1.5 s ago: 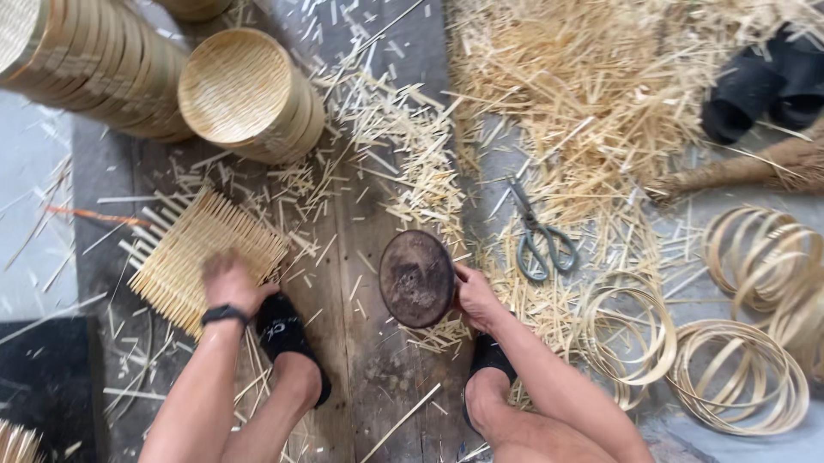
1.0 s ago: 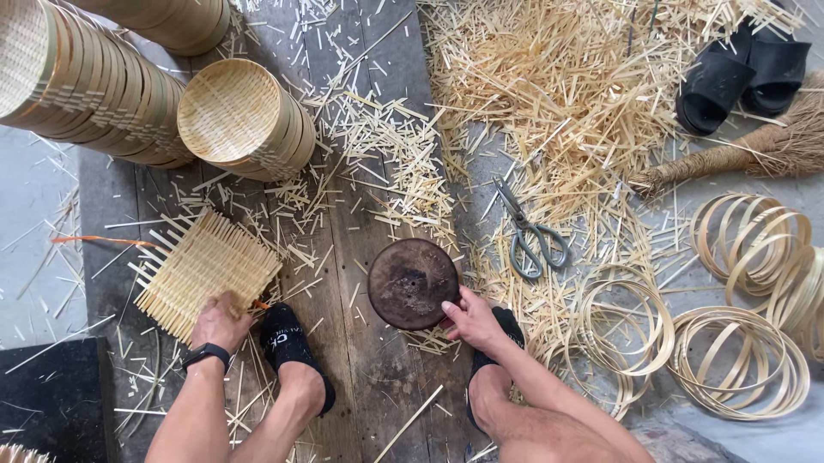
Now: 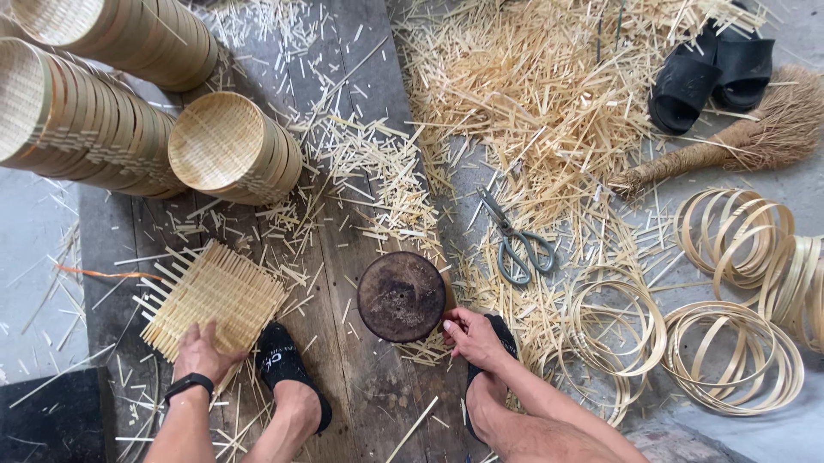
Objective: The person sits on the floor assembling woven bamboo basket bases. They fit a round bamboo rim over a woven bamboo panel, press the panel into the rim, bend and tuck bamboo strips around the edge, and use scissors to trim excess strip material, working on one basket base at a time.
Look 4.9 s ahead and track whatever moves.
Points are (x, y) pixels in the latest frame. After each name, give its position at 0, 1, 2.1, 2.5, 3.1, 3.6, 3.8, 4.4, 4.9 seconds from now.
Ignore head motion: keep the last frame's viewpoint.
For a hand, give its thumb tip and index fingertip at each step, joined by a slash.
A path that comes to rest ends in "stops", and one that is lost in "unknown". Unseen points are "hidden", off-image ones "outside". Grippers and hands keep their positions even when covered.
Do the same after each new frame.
woven bamboo panel with long strips: (214, 304) (185, 291) (398, 295) stops
round bamboo rim: (617, 322) (617, 322) (617, 322) (617, 322) (617, 322) (614, 324) (642, 283) (495, 247) (462, 338)
left hand: (246, 349)/(210, 316) (185, 330)/(184, 319) (355, 308)/(350, 304) (354, 306)/(346, 298) (311, 290)/(285, 284) (322, 278)/(304, 262) (334, 273)/(313, 256) (378, 241)/(407, 236) (384, 270)/(389, 283)
right hand: (446, 324)/(443, 322) (445, 325)/(442, 321) (434, 287)/(440, 275) (439, 284)/(457, 261) (583, 347)/(584, 344) (590, 324)/(588, 331) (650, 293)/(643, 292) (603, 195)/(562, 212) (425, 269)/(434, 255)

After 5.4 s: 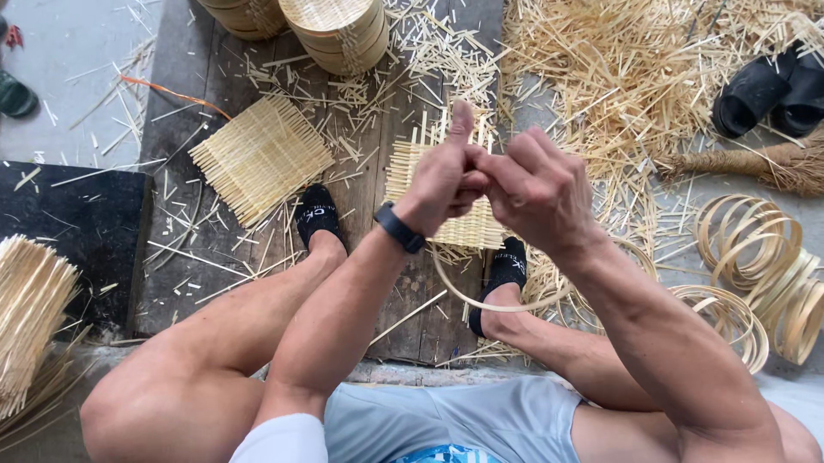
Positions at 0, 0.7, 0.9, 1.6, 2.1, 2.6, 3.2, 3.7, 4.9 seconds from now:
round bamboo rim: (502, 238) (491, 177) (474, 173) (465, 192) (446, 202) stops
left hand: (458, 111)/(471, 176) (412, 116)/(418, 149) (400, 112)/(420, 134) (410, 133)/(405, 154) (404, 193)/(400, 185) (398, 201)/(393, 194) (402, 199)/(398, 195) (416, 181)/(405, 169) (447, 166)/(446, 173)
right hand: (477, 167)/(481, 161) (580, 121)/(540, 145) (567, 130)/(525, 145) (532, 148)/(521, 174) (488, 202)/(492, 191) (485, 211)/(489, 202) (490, 209)/(491, 203) (450, 213)/(465, 181) (460, 171)/(454, 172)

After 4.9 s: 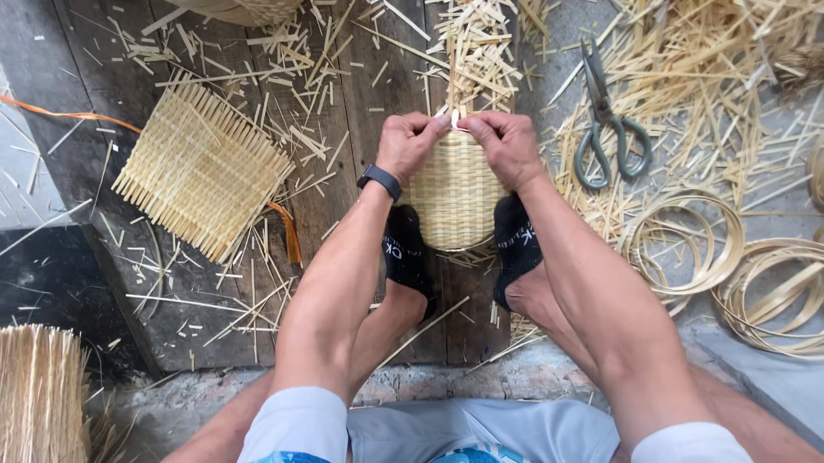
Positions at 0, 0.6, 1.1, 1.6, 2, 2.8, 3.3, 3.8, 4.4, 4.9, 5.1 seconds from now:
round dark wooden mold: hidden (465, 149) (447, 175) (446, 173) (451, 173) (456, 182) (448, 179) (455, 191) (450, 186) stops
woven bamboo panel with long strips: (455, 186) (484, 166) (456, 185) (451, 178) (455, 178) (461, 186) (453, 183) (460, 195) (455, 189) stops
round bamboo rim: (455, 190) (473, 156) (450, 178) (448, 175) (453, 175) (457, 183) (450, 181) (456, 192) (452, 187) stops
grey-green scissors: (605, 122) (605, 122) (597, 127) (578, 206) (544, 184) (546, 160) (535, 152) (519, 148) (527, 148) (534, 149) (523, 146)
left hand: (448, 116)/(448, 123) (459, 184)/(451, 175) (491, 197)/(459, 137) (482, 207)/(483, 146) (488, 199)/(449, 141) (474, 222)/(477, 152) (483, 209)/(454, 145) (458, 232)/(485, 172) (464, 217)/(463, 152) (464, 222)/(458, 146) (480, 216)/(471, 149)
right hand: (467, 122)/(459, 120) (680, 166)/(681, 159) (579, 166)/(603, 146) (557, 213)/(583, 200) (552, 191)/(570, 180) (562, 163)/(579, 159) (550, 157)/(570, 145) (535, 164)/(563, 144) (552, 151)/(568, 146) (561, 152)/(577, 146) (537, 158)/(565, 140)

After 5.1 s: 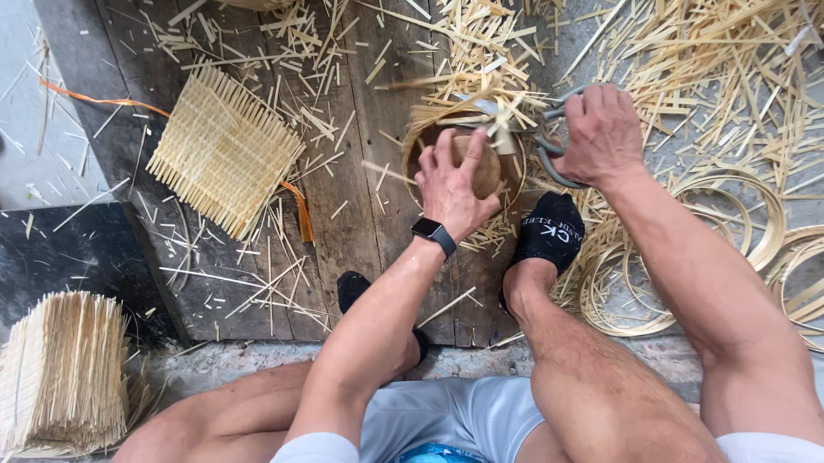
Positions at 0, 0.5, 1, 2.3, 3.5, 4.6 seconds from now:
round dark wooden mold: (463, 165) (460, 169) (459, 165) (475, 175) (468, 173) (490, 148)
woven bamboo panel with long strips: (463, 165) (459, 169) hidden hidden hidden (468, 126)
round bamboo rim: (463, 165) (459, 169) (459, 165) (473, 174) (468, 173) (468, 126)
grey-green scissors: (536, 126) (537, 133) (545, 129) (644, 61) stops
left hand: (491, 200)/(481, 129) (461, 216)/(500, 154) (479, 208)/(484, 132) (469, 133)/(446, 105) (423, 165)/(417, 166) (451, 171)/(445, 140)
right hand: (554, 139)/(584, 119) (564, 134)/(578, 125) (572, 132)/(593, 131) (561, 147)/(591, 141) (517, 167)/(523, 173) (475, 166)/(512, 127)

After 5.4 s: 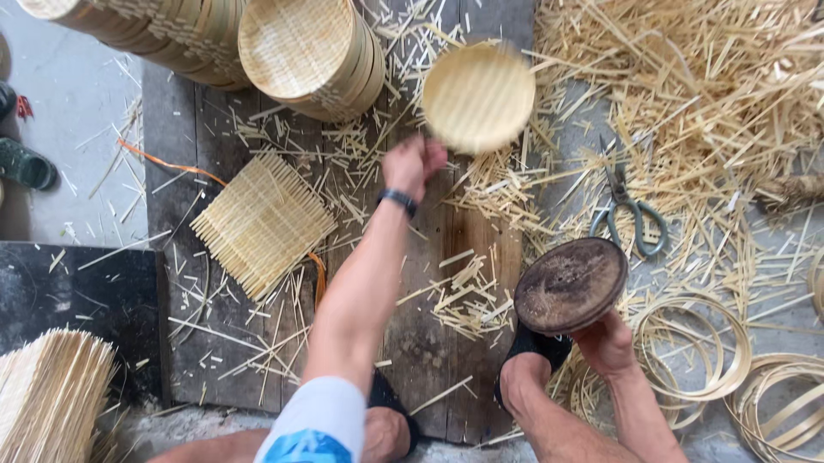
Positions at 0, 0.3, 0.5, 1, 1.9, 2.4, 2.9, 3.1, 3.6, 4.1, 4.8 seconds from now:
round dark wooden mold: (570, 286) (549, 278) (496, 253) (461, 234) (461, 234) (461, 234) hidden hidden hidden hidden hidden
woven bamboo panel with long strips: (478, 98) (295, 40) stops
round bamboo rim: (478, 98) (295, 40) stops
square woven bamboo panel: (264, 225) (264, 225) (264, 225) (259, 207) (302, 214) (222, 205) (469, 243) (461, 242) (459, 244) stops
left hand: (418, 131)/(426, 130) (504, 183)/(502, 204) (453, 230)/(459, 229) (300, 249)/(279, 228) (330, 278)/(300, 228) (245, 257)/(230, 222) (437, 275)/(421, 241) (417, 247)/(409, 235) (413, 249)/(381, 223) (437, 297)/(461, 252) (437, 313)/(454, 261)
right hand: (608, 304)/(577, 288) (586, 295)/(558, 275) (553, 260)/(520, 252) (521, 274)/(515, 268) (529, 268)/(521, 266) (535, 261)/(525, 259) (503, 251)/(512, 239) (496, 250)/(508, 234) (492, 249)/(507, 241) (527, 256)/(546, 249) (616, 369)/(640, 363)

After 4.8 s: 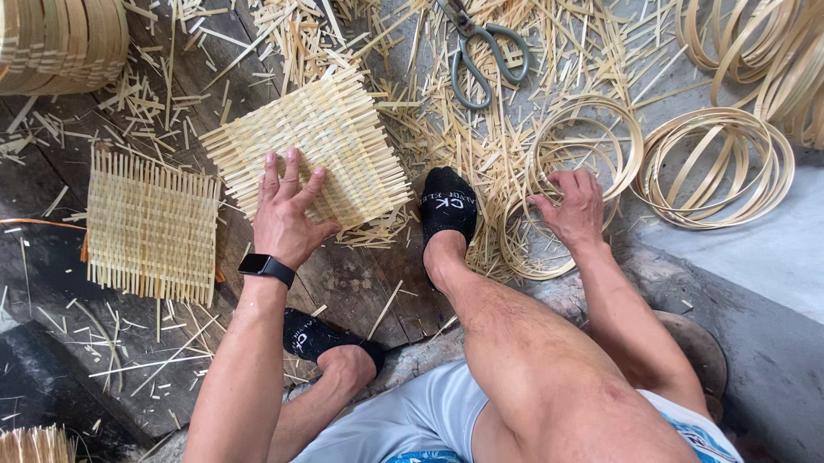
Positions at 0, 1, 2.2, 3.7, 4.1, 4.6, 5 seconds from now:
round bamboo rim: (586, 150) (595, 149) (457, 318) (298, 187) (280, 139) (326, 144) (312, 130)
left hand: (338, 229)/(324, 169) (371, 204)/(348, 163) (277, 205)/(332, 217) (162, 136)/(183, 181) (165, 148)/(194, 147) (233, 152)/(258, 159) (252, 150)/(243, 143)
right hand: (531, 198)/(550, 182) (570, 162)/(574, 161) (345, 254)/(305, 245) (346, 67)/(353, 114) (355, 104)/(351, 99) (391, 44)/(390, 85) (368, 109)/(366, 91)

